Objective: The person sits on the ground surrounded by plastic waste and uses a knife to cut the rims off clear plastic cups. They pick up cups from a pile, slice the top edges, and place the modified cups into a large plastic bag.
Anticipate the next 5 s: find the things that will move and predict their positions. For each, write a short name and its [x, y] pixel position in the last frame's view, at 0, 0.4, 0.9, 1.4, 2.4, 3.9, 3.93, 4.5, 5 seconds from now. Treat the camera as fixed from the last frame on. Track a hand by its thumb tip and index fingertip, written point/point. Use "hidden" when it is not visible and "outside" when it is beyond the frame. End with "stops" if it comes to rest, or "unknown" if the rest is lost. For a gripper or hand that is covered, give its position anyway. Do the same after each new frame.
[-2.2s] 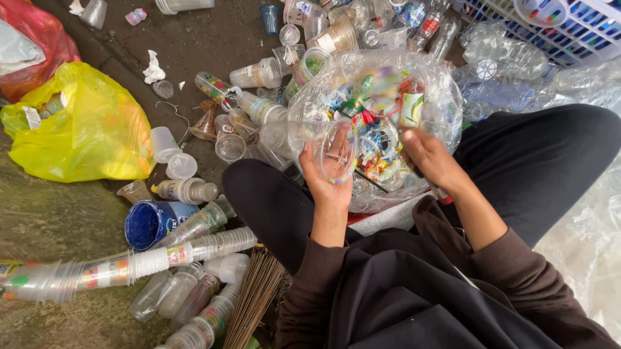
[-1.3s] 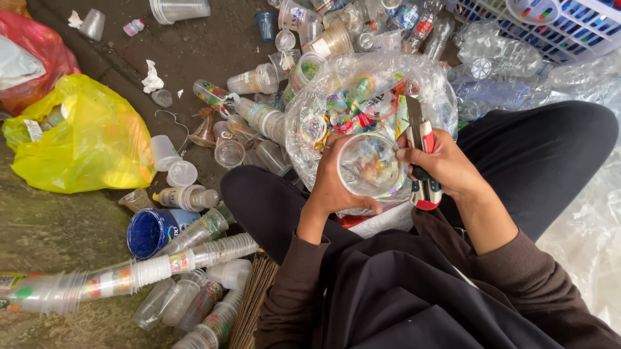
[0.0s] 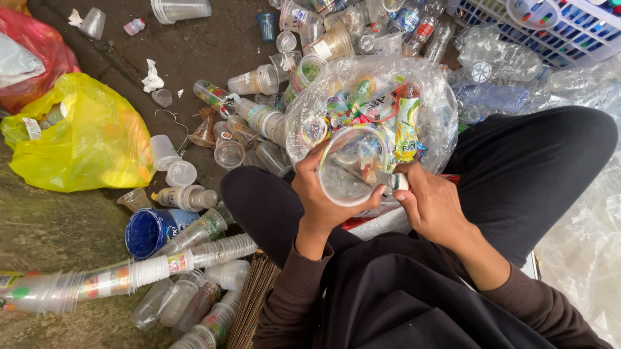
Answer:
clear plastic cup: [353, 166] [351, 156] [351, 154] [349, 151] [363, 151] [349, 149] stops
red, white and black utility knife: [396, 181] [382, 165] [377, 170] [384, 176] [406, 157] [399, 183] [399, 183] [387, 166] [401, 184]
left hand: [383, 185]/[326, 148] [370, 162]/[357, 162] [369, 170]/[362, 166] [367, 162]/[365, 161] [377, 166]/[384, 166] [366, 165]/[364, 165] [367, 165]/[365, 166] [366, 164]/[366, 162] [366, 164]/[364, 168]
right hand: [397, 191]/[396, 168] [382, 168]/[380, 167] [376, 170]/[376, 170] [384, 171]/[388, 172] [402, 152]/[405, 158] [377, 169]/[389, 171] [377, 168]/[389, 171] [386, 162]/[391, 168] [379, 170]/[388, 170]

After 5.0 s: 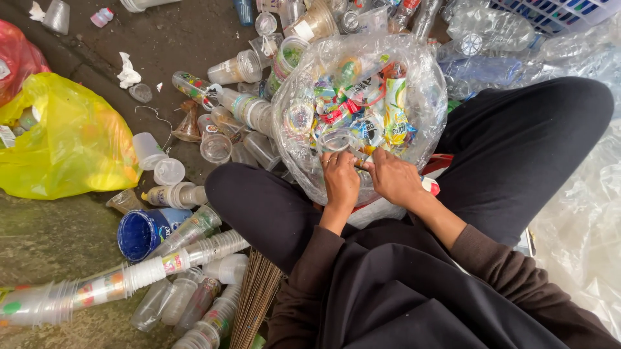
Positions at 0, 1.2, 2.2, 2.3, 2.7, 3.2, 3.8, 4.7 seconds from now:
clear plastic cup: [338, 142] [348, 142] [355, 137] [354, 138] [344, 134] [352, 133] stops
red, white and black utility knife: [392, 174] [401, 166] [401, 166] [402, 162] [402, 164] [403, 157] [399, 162] [407, 167]
left hand: [356, 157]/[354, 161] [366, 152]/[359, 157] [365, 154]/[358, 159] [362, 153]/[358, 160] [352, 155]/[351, 147] [367, 152]/[360, 157] stops
right hand: [369, 163]/[379, 161] [374, 150]/[373, 131] [377, 148]/[378, 130] [379, 147]/[378, 129] [373, 150]/[369, 130] [373, 143]/[374, 122] [368, 150]/[368, 131] [376, 153]/[375, 137]

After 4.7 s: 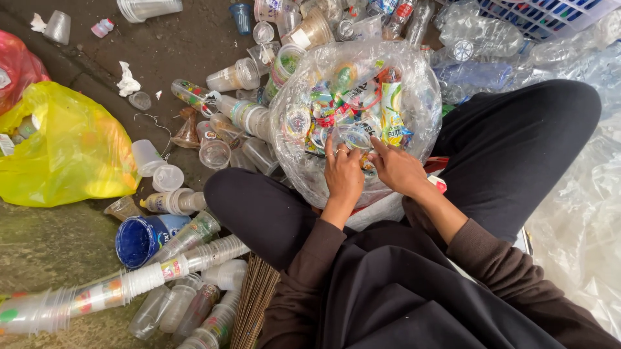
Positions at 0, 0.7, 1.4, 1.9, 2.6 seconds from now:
red, white and black utility knife: [404, 171] [401, 174] [405, 177] [398, 170] [386, 163]
right hand: [373, 157]/[372, 142] [371, 159]/[373, 144] [374, 163]/[378, 149] [366, 153]/[370, 138] [367, 151]/[367, 155]

